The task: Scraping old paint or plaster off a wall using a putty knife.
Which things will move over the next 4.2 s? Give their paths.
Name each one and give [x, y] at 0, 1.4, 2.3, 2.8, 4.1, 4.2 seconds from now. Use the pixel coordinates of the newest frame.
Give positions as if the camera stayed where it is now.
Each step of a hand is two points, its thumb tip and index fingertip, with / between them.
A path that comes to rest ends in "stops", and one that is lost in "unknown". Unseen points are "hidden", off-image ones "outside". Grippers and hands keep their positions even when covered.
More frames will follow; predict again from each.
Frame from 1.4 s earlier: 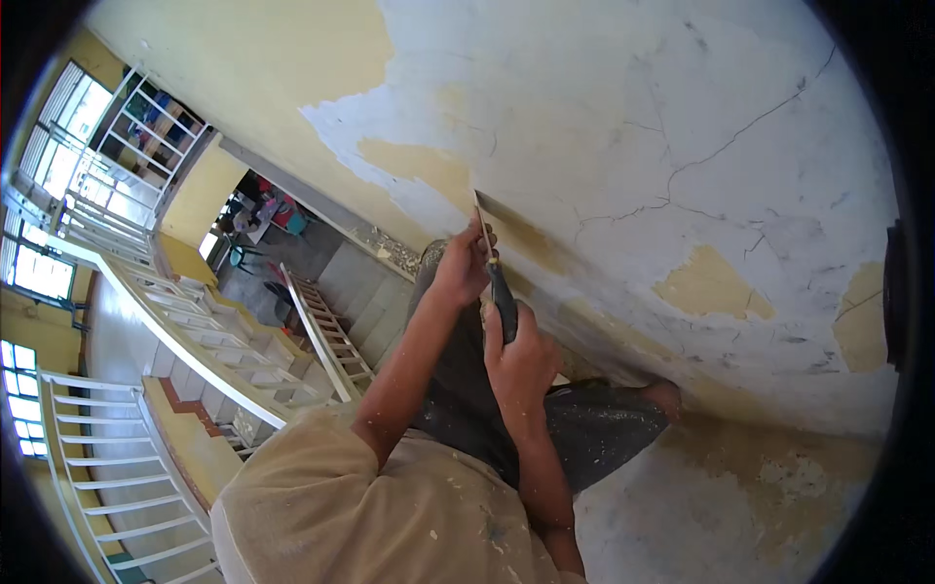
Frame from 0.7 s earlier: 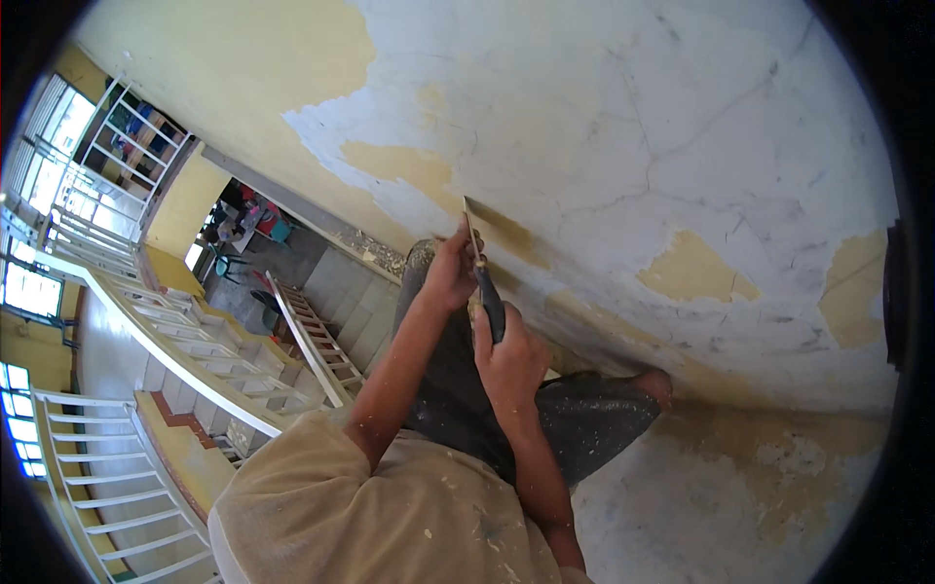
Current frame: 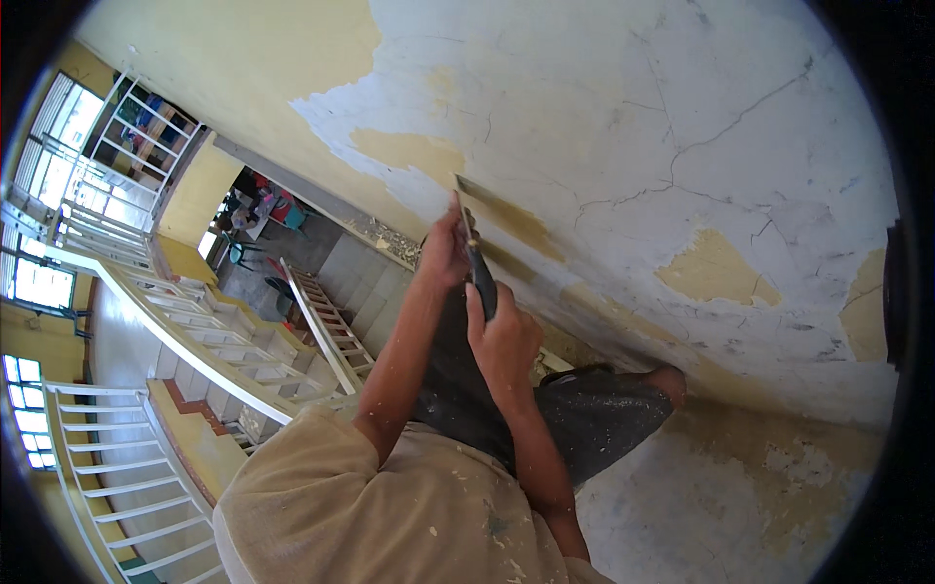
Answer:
putty knife with black and yellow handle: [473, 244] [484, 247] [485, 242] [476, 226] [498, 245] [496, 245]
left hand: [454, 196]/[466, 212] [467, 196]/[481, 214] [465, 189]/[480, 207] [449, 176]/[468, 194] [471, 186]/[485, 207] [474, 187]/[488, 209]
right hand: [473, 285]/[493, 293] [487, 296]/[505, 295] [486, 295]/[505, 291] [486, 286]/[504, 286] [487, 298]/[506, 299] [490, 301]/[509, 300]

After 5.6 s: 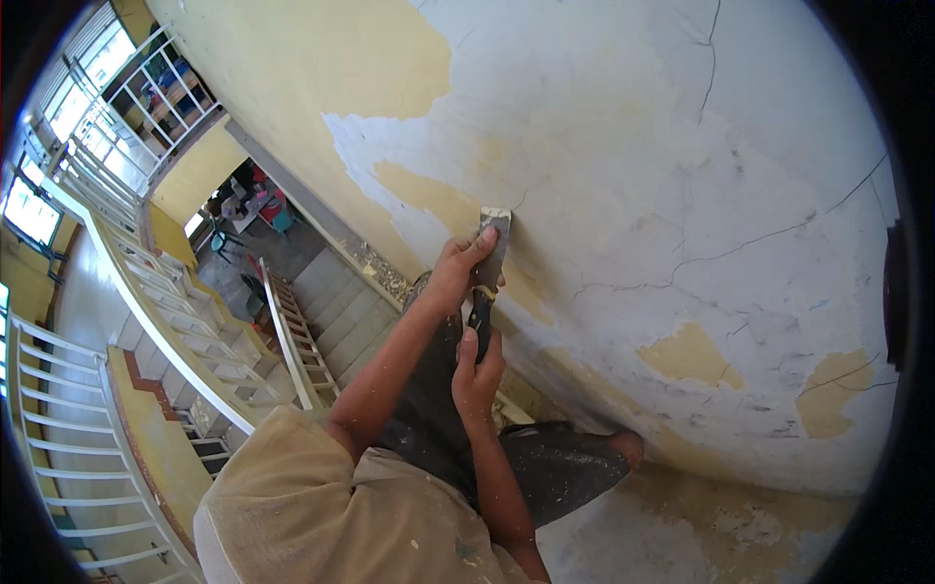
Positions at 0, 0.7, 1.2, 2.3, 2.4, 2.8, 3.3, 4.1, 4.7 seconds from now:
putty knife with black and yellow handle: [484, 288] [475, 276] [516, 311] [571, 404] [571, 405] [568, 402] [565, 402] [566, 401] [602, 506]
left hand: [490, 231]/[499, 261] [480, 205]/[488, 237] [411, 223]/[433, 234] [393, 261]/[388, 239] [400, 281]/[398, 253] [391, 261]/[374, 242] [384, 300]/[372, 303] [420, 364]/[423, 359] [515, 468]/[521, 454]
right hand: [469, 334]/[472, 328] [456, 312]/[454, 312] [519, 360]/[519, 351] [565, 433]/[559, 433] [566, 433]/[561, 434] [564, 433]/[559, 436] [563, 432]/[561, 429] [563, 431]/[562, 426] [583, 508]/[590, 511]

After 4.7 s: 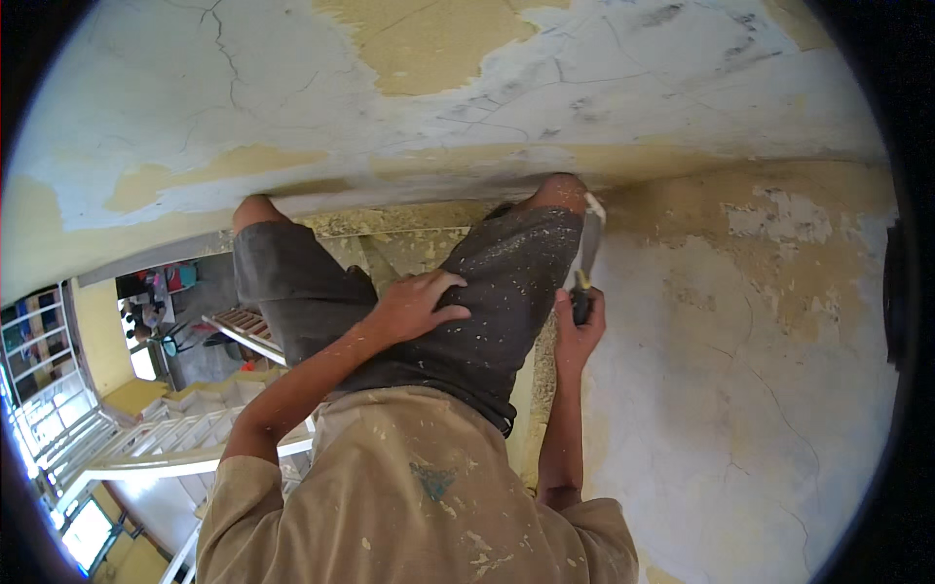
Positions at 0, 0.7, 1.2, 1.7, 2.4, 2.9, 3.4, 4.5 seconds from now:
putty knife with black and yellow handle: [583, 277] [616, 293] [618, 302] [626, 313] [625, 308] [560, 259] [464, 195] [454, 191]
left hand: [458, 304]/[454, 285] [491, 249]/[486, 241] [461, 207]/[457, 207] [494, 312]/[517, 288] [448, 335]/[477, 311] [459, 250]/[472, 234] [454, 131]/[500, 156] [448, 115]/[487, 159]
right hand: [563, 294]/[576, 290] [612, 311]/[597, 309] [614, 314]/[601, 312] [619, 325]/[609, 320] [616, 321]/[605, 319] [541, 287]/[555, 275] [480, 230]/[454, 232] [490, 229]/[443, 237]

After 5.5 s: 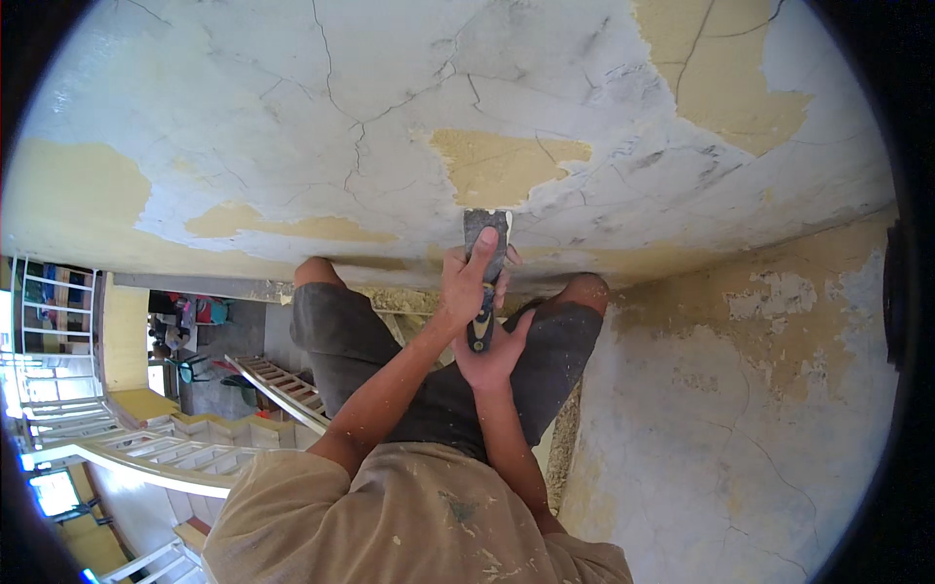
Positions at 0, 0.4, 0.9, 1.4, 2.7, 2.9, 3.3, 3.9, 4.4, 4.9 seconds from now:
putty knife with black and yellow handle: [484, 283] [475, 284] [472, 284] [468, 285] [463, 285] [464, 286] [466, 278] [462, 290] [467, 286] [485, 276]
left hand: [487, 227]/[512, 262] [482, 229]/[504, 265] [480, 226]/[497, 264] [479, 226]/[494, 265] [475, 228]/[490, 272] [476, 226]/[489, 270] [477, 223]/[490, 266] [472, 233]/[484, 271] [482, 228]/[493, 269] [495, 221]/[510, 264]
right hand: [524, 319]/[478, 294] [518, 321]/[467, 297] [511, 315]/[456, 292] [505, 313]/[451, 288] [498, 316]/[452, 293] [493, 311]/[446, 288] [498, 305]/[446, 281] [474, 310]/[453, 301] [468, 308]/[447, 323] [485, 306]/[465, 322]

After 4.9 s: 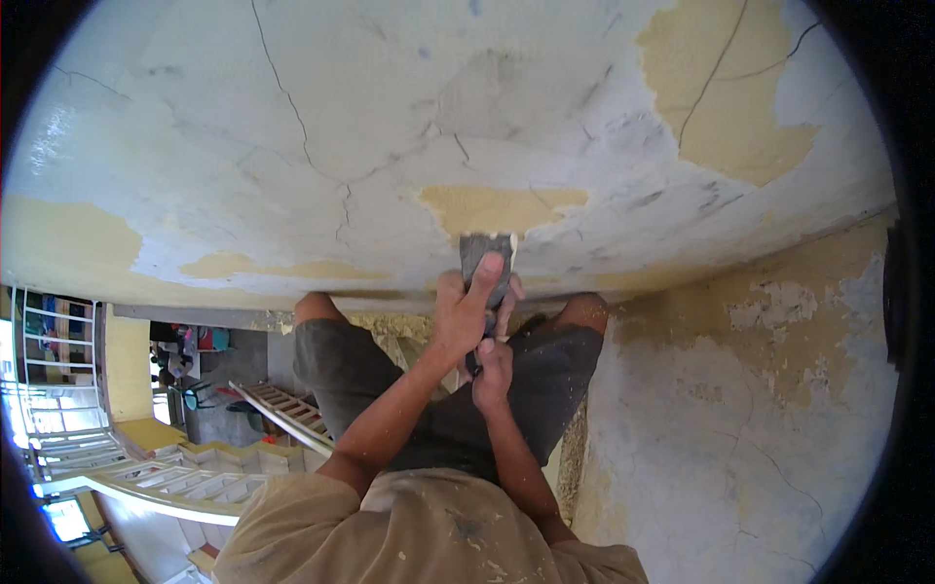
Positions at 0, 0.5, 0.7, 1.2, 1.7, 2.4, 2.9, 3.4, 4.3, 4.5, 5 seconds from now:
putty knife with black and yellow handle: [484, 310] [521, 317] [536, 309] [535, 317] [534, 300] [515, 309] [516, 313] [510, 311] [541, 315] [539, 316] [533, 313]
left hand: [491, 259]/[508, 298] [530, 249]/[550, 293] [555, 244]/[568, 292] [560, 244]/[568, 294] [558, 237]/[568, 288] [543, 245]/[549, 291] [542, 247]/[549, 294] [537, 247]/[543, 295] [571, 238]/[580, 293] [573, 239]/[579, 292] [571, 236]/[574, 287]
right hand: [485, 338]/[466, 353] [529, 354]/[523, 345] [542, 349]/[535, 344] [539, 350]/[533, 347] [538, 348]/[531, 342] [522, 341]/[511, 339] [521, 344]/[514, 341] [513, 347]/[506, 344] [545, 352]/[534, 353] [544, 349]/[534, 351] [539, 344]/[528, 349]

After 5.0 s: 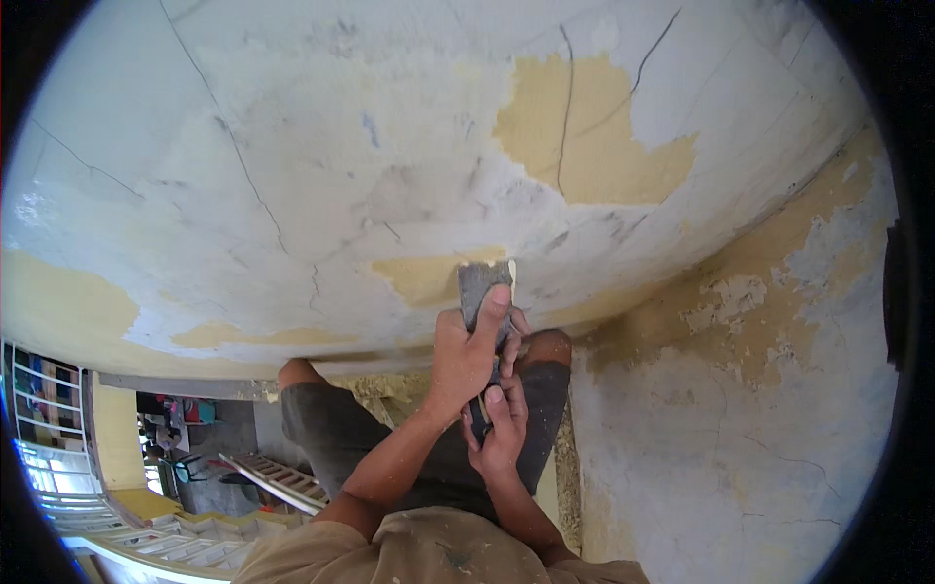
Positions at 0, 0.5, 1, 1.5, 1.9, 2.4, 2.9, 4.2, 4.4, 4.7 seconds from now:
putty knife with black and yellow handle: [485, 353] [489, 352] [491, 352] [642, 381] [633, 338] [627, 329] [614, 327] [622, 320] [625, 338] [618, 321]
left hand: [503, 282]/[517, 325] [507, 281]/[520, 325] [507, 278]/[520, 325] [453, 361]/[454, 360] [444, 395]/[445, 393] [463, 410]/[460, 400] [547, 367]/[551, 347] [666, 257]/[655, 275] [659, 278]/[650, 289] [655, 268]/[646, 267]
right hand: [496, 380]/[489, 386] [502, 385]/[494, 388] [505, 380]/[495, 384] [627, 388]/[652, 381] [605, 367]/[638, 352] [633, 371]/[607, 344] [625, 367]/[597, 344] [621, 369]/[591, 348] [596, 368]/[617, 344] [577, 364]/[619, 335]

